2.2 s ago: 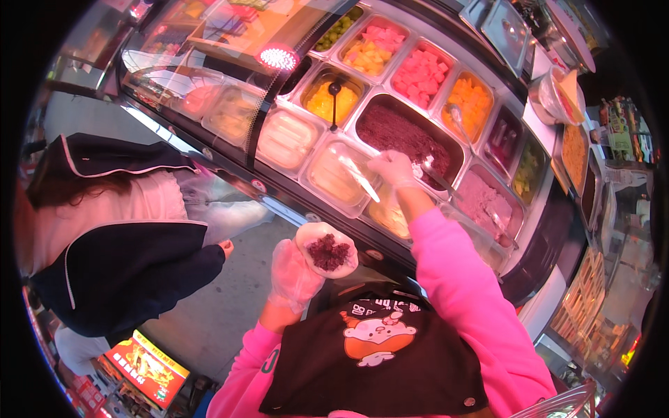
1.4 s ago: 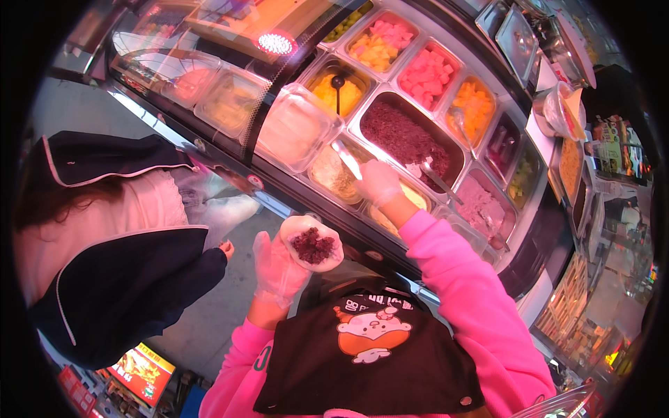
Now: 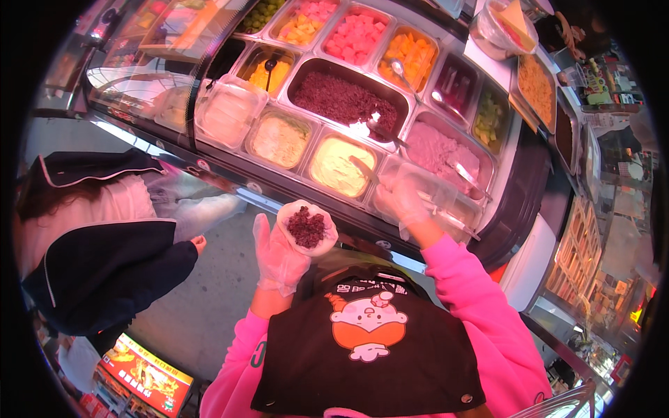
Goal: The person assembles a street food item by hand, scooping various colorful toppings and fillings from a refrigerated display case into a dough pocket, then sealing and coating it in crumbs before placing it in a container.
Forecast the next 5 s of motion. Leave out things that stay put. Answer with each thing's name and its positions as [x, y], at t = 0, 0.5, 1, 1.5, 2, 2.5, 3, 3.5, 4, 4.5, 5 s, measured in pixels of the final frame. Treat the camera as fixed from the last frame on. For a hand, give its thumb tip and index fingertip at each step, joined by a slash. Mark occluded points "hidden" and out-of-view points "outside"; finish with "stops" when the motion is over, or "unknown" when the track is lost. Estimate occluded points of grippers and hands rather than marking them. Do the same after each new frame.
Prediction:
round filled dough wrapper: [306, 228] [301, 216] [327, 179] [310, 175] [304, 185] [281, 181] [296, 181] [310, 166] [312, 158] [313, 169] [282, 178]
metal spreading spatula: [368, 172] [358, 180] [347, 176] [353, 203] [351, 200] [382, 184] [371, 184] [377, 184] [366, 188] [368, 194] [364, 179]
left hand: [256, 214]/[297, 202] [257, 203]/[292, 192] [270, 164]/[329, 148] [246, 167]/[309, 145] [241, 180]/[293, 155] [232, 176]/[277, 154] [241, 175]/[289, 155] [251, 158]/[301, 139] [250, 154]/[300, 124] [249, 165]/[303, 142] [227, 175]/[270, 149]
right hand: [377, 188]/[376, 185] [369, 191]/[365, 196] [371, 208]/[361, 182] [384, 226]/[375, 201] [387, 210]/[386, 223] [388, 202]/[389, 195] [377, 198]/[379, 203] [391, 209]/[384, 206] [393, 223]/[384, 194] [395, 211]/[394, 218] [372, 196]/[377, 195]

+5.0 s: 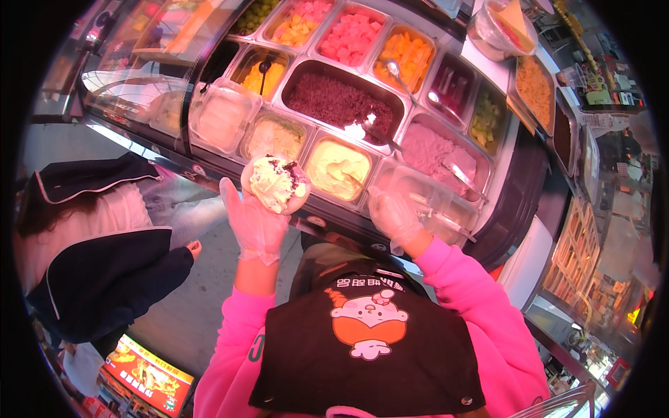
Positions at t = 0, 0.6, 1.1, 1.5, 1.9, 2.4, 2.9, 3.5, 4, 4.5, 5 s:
round filled dough wrapper: [276, 184] [292, 182] [315, 170] [308, 166] [302, 160] [273, 155] [325, 177] [364, 149] [342, 149] [326, 153] [313, 162]
metal spreading spatula: [359, 184] [374, 195] [348, 176] [361, 168] [344, 181] [360, 185] [367, 189] stops
rectangular clear plastic lid: [486, 118] [486, 118] [486, 118] [486, 118] [486, 118] [486, 118] [486, 118] [489, 129] [452, 101] [450, 96] [440, 76]
rectangular clear plastic lid: [451, 88] [451, 88] [451, 88] [451, 88] [451, 88] [451, 88] [451, 88] [451, 88] [451, 88] [451, 88] [439, 75]
left hand: [221, 182]/[264, 155] [250, 169]/[286, 155] [257, 154]/[308, 134] [249, 153]/[294, 130] [243, 156]/[288, 127] [210, 157]/[256, 123] [260, 159]/[311, 142] [305, 120]/[352, 118] [283, 127]/[333, 120] [268, 134]/[312, 124] [250, 146]/[298, 130]
right hand: [367, 199]/[372, 198] [390, 210]/[384, 213] [383, 214]/[371, 190] [388, 211]/[380, 186] [374, 219]/[363, 195] [375, 199]/[376, 209] [465, 142]/[464, 145] [508, 139]/[510, 138] [463, 109]/[463, 111] [464, 109]/[465, 110] [455, 96]/[454, 90]

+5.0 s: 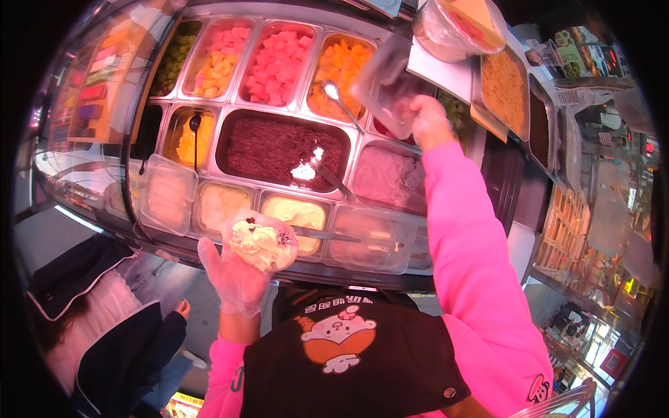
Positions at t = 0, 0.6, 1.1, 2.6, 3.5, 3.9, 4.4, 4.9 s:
round filled dough wrapper: [261, 241] [228, 248] [210, 241] [212, 228] [215, 229] [197, 222] [201, 224] [201, 228]
rectangular clear plastic lid: [389, 86] [301, 80] [291, 62] outside hidden hidden hidden hidden
rectangular clear plastic lid: [387, 89] [295, 83] [286, 64] outside hidden hidden hidden hidden
rectangular clear plastic lid: [340, 76] hidden hidden [348, 80] outside outside outside outside
rectangular clear plastic lid: [278, 65] [278, 65] [278, 65] [278, 65] [278, 65] [278, 65] [286, 69] [267, 76]
left hand: [197, 243]/[237, 211] [171, 253]/[205, 222] [159, 244]/[191, 219] [154, 224]/[195, 204] [160, 224]/[193, 208] [148, 224]/[178, 218] [151, 225]/[187, 207] [149, 228]/[182, 209]
right hand: [410, 103]/[408, 96] [330, 103]/[325, 97] [332, 84]/[321, 68] [338, 75]/[359, 82] outside outside [310, 75]/[321, 71] [314, 68]/[310, 71]

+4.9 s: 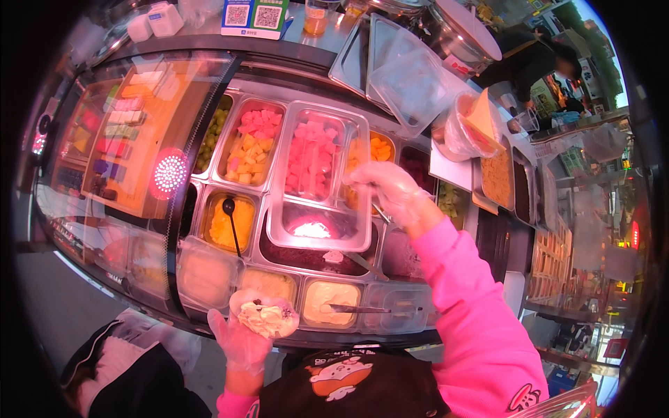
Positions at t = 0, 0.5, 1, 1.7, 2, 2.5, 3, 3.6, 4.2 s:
round filled dough wrapper: [264, 315] [265, 317] [258, 314] [240, 312] [239, 313] [247, 310] [245, 322] [361, 303] [426, 266]
rectangular clear plastic lid: [320, 178] [406, 102] [408, 100] [400, 84] [400, 84] [400, 84] hidden hidden hidden
rectangular clear plastic lid: [252, 143] [252, 143] [252, 143] [256, 142] [263, 161] [427, 136] [410, 88] [420, 105] [420, 105]
left hand: [206, 314]/[242, 297] [203, 316]/[243, 303] [194, 319]/[237, 299] [188, 316]/[225, 299] [182, 315]/[221, 297] [189, 305]/[227, 288] [185, 324]/[225, 300] [294, 293]/[349, 279] [395, 246]/[422, 244]
right hand: [359, 173]/[354, 174] [439, 78]/[435, 81] [412, 65]/[417, 61] [260, 136]/[283, 135] [274, 134]/[288, 138] [409, 58]/[410, 50] [403, 52]/[408, 48] [455, 220]/[456, 219] [430, 227]/[425, 218]

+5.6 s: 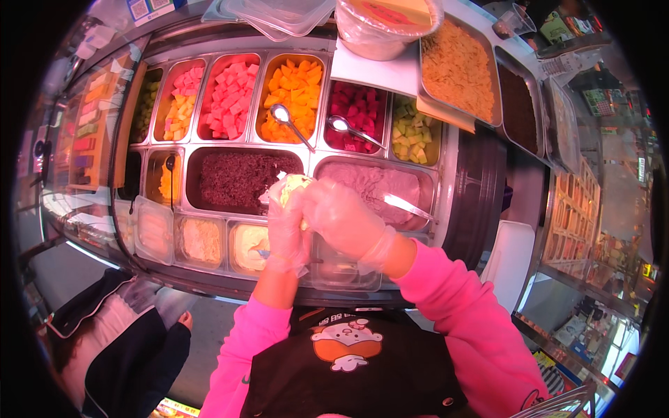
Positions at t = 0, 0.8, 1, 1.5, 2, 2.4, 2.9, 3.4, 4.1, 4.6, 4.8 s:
round filled dough wrapper: [290, 194] [289, 200] [290, 204] [296, 205] [302, 198] [304, 165] [290, 177] [243, 184] [275, 159] [280, 154] [253, 160]
metal spoon: [353, 131] [353, 127] [353, 126] [353, 125] [359, 122] [366, 119] [310, 174] [348, 129] [352, 135] [342, 135] [348, 136]
green kiwi chunk: hidden [277, 199] [280, 200] [288, 202] [294, 196] hidden hidden hidden [267, 156] [242, 162] [232, 164]
red dragon fruit cube: hidden hidden hidden hidden hidden [346, 99] [290, 171] [241, 168] [277, 144] [280, 134] [253, 140]
red dragon fruit cube: hidden hidden hidden hidden hidden hidden hidden hidden [340, 121] [273, 156] [248, 166]
left hand: [297, 191]/[291, 176] [296, 200]/[284, 175] [296, 202]/[288, 177] [307, 209]/[298, 181] [307, 202]/[298, 168] [296, 156]/[302, 140] [279, 161]/[287, 148] [242, 169]/[251, 164] [243, 135]/[275, 134] [261, 133]/[275, 127] [233, 145]/[251, 138]
right hand: [312, 213]/[309, 205] [371, 119]/[374, 124] [371, 118]/[374, 122] [356, 129]/[361, 131] [363, 126]/[357, 129] [379, 133]/[371, 138] [327, 207]/[331, 185] [354, 138]/[356, 144] [365, 151]/[358, 153] [345, 168]/[350, 157] [366, 132]/[378, 136]

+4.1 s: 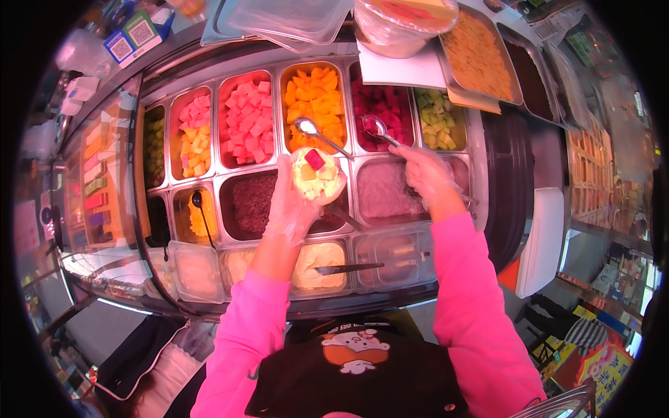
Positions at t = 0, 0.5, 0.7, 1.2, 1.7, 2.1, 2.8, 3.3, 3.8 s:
round filled dough wrapper: [317, 175] [320, 168] [295, 180] [256, 207] [262, 209] [264, 209] [288, 203] [287, 190] [295, 153]
metal spoon: [320, 136] [320, 136] [320, 136] [324, 130] [324, 134] [328, 135] [329, 141] [340, 148] [337, 125]
green kiwi chunk: [307, 172] [283, 184] [273, 189] [249, 201] [255, 204] [258, 203] [280, 198] [280, 184] hidden
red dragon fruit cube: [315, 159] [316, 148] [290, 160] [249, 188] [258, 192] [261, 190] [284, 184] [285, 171] [295, 136]
red dragon fruit cube: [369, 123] [314, 172] [291, 187] [252, 217] [257, 219] [259, 217] [280, 213] [281, 197] [291, 159]
left hand: [278, 156]/[310, 148] [296, 150]/[307, 142] [271, 168]/[286, 157] [228, 203]/[248, 181] [233, 203]/[257, 183] [238, 199]/[266, 181] [251, 193]/[282, 179] [256, 176]/[279, 165] [267, 134]/[291, 129]
right hand: [401, 149]/[394, 152] [392, 170]/[392, 158] [396, 130]/[407, 131] [344, 134]/[351, 137] [347, 132]/[354, 136] [353, 141]/[357, 143] [346, 151]/[349, 152] [349, 151]/[358, 154] [357, 128]/[362, 137]

